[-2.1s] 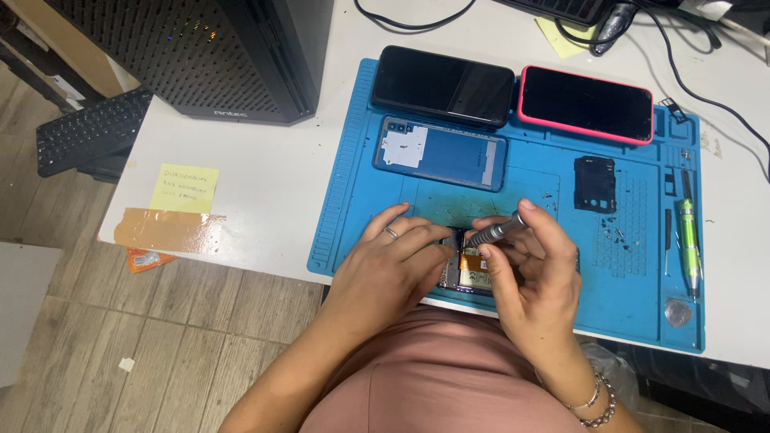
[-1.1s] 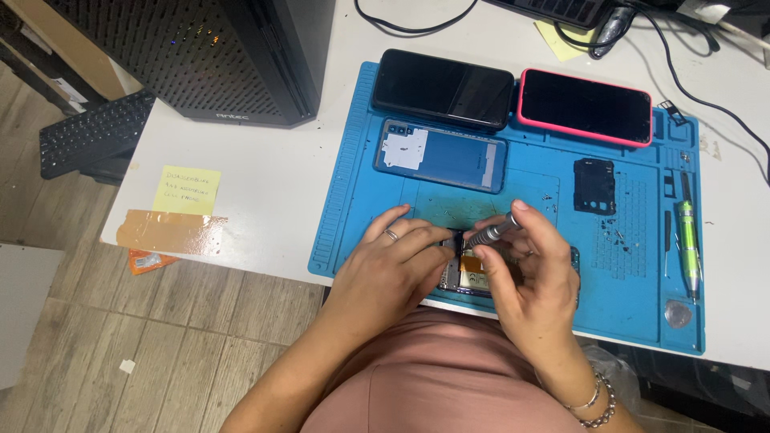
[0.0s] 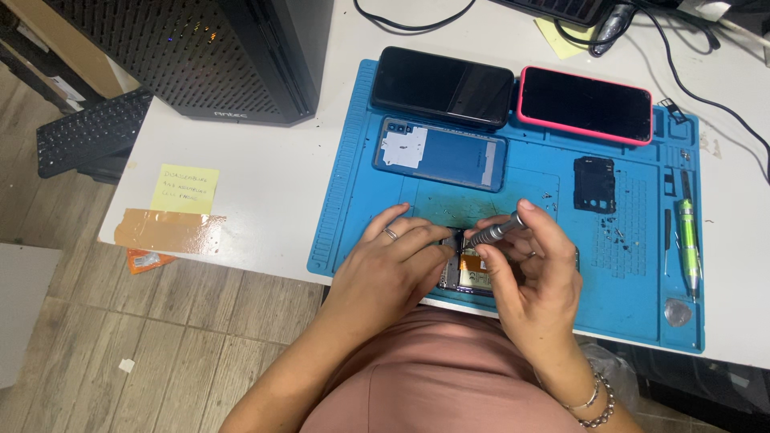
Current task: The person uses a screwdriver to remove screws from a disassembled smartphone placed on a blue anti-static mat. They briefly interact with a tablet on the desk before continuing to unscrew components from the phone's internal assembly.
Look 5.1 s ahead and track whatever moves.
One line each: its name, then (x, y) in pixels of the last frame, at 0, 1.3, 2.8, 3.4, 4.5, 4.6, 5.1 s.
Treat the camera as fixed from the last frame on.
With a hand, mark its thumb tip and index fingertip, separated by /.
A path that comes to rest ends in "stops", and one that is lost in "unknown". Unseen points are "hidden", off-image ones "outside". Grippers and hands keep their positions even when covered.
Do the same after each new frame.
gray metal precision screwdriver: (496, 230) (494, 227) (499, 230) (501, 236) (508, 219) (515, 224) (489, 254)
left hand: (446, 259)/(447, 254) (444, 260)/(447, 256) (445, 260)/(446, 256) (445, 258)/(448, 252) (400, 221)/(418, 204) (399, 222)/(417, 199) (441, 251)/(447, 246)
right hand: (484, 251)/(522, 209) (485, 248)/(522, 202) (488, 250)/(527, 206) (489, 256)/(531, 212) (497, 237)/(544, 192) (508, 239)/(555, 198) (480, 275)/(510, 225)

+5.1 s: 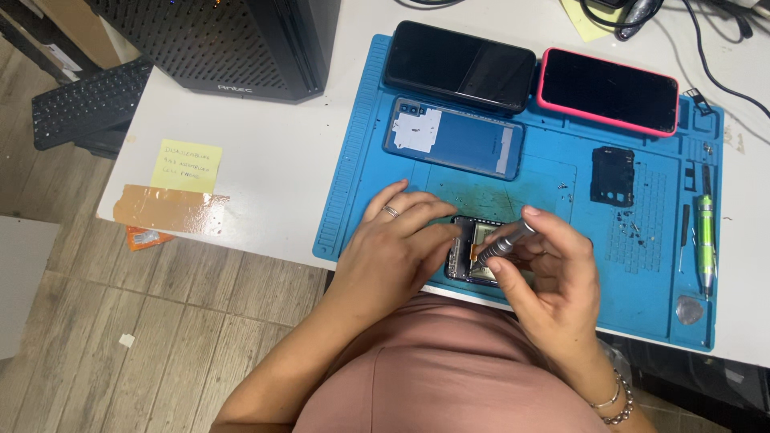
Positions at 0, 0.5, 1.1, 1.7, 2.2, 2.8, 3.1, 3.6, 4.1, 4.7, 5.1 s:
gray metal precision screwdriver: (502, 244) (497, 246) (492, 251) (502, 254) (498, 256) (501, 265) (497, 265) (505, 254) (500, 263) (500, 261) (507, 266)
left hand: (452, 239)/(458, 235) (451, 239)/(457, 235) (451, 237)/(451, 237) (464, 292)/(465, 237) (457, 280)/(468, 236) stops
right hand: (491, 265)/(527, 215) (491, 269)/(522, 218) (498, 270)/(516, 229) (481, 282)/(528, 239) (500, 278)/(530, 233) (482, 282)/(527, 250) (490, 280)/(518, 247) (469, 273)/(531, 227) (489, 285)/(529, 241) (473, 286)/(525, 245) (473, 284)/(542, 258)

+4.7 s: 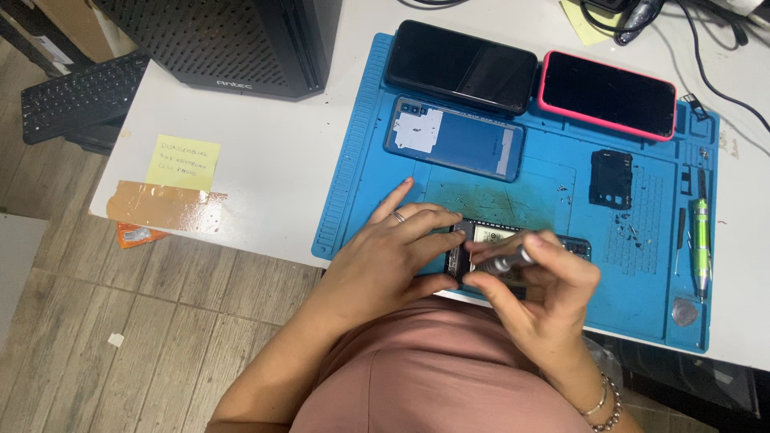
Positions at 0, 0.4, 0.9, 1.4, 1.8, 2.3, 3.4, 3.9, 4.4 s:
gray metal precision screwdriver: (503, 262) (510, 267) (499, 261) (500, 271) (496, 273) (490, 272) (499, 273) (499, 277) (495, 270)
right hand: (475, 287)/(529, 247) (475, 285)/(547, 259) (484, 287)/(531, 239) (492, 287)/(522, 256) (487, 291)/(514, 260) (479, 288)/(505, 260) (479, 290)/(527, 260) (485, 290)/(527, 268) (487, 287)/(520, 250)

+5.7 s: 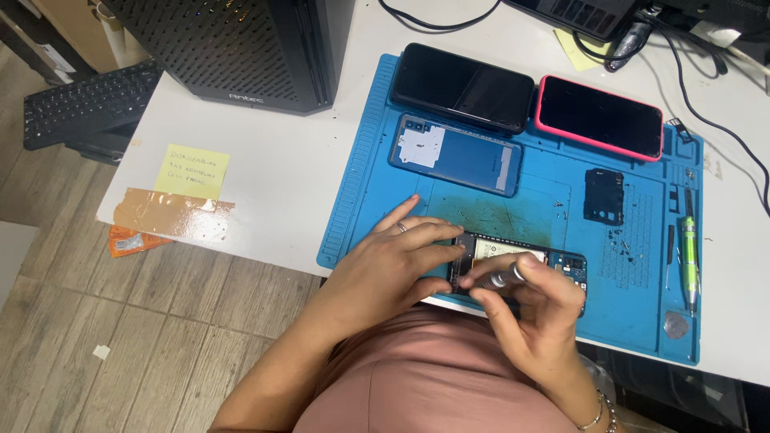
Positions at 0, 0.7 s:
right hand: (482, 297)/(519, 261) (479, 292)/(543, 245)

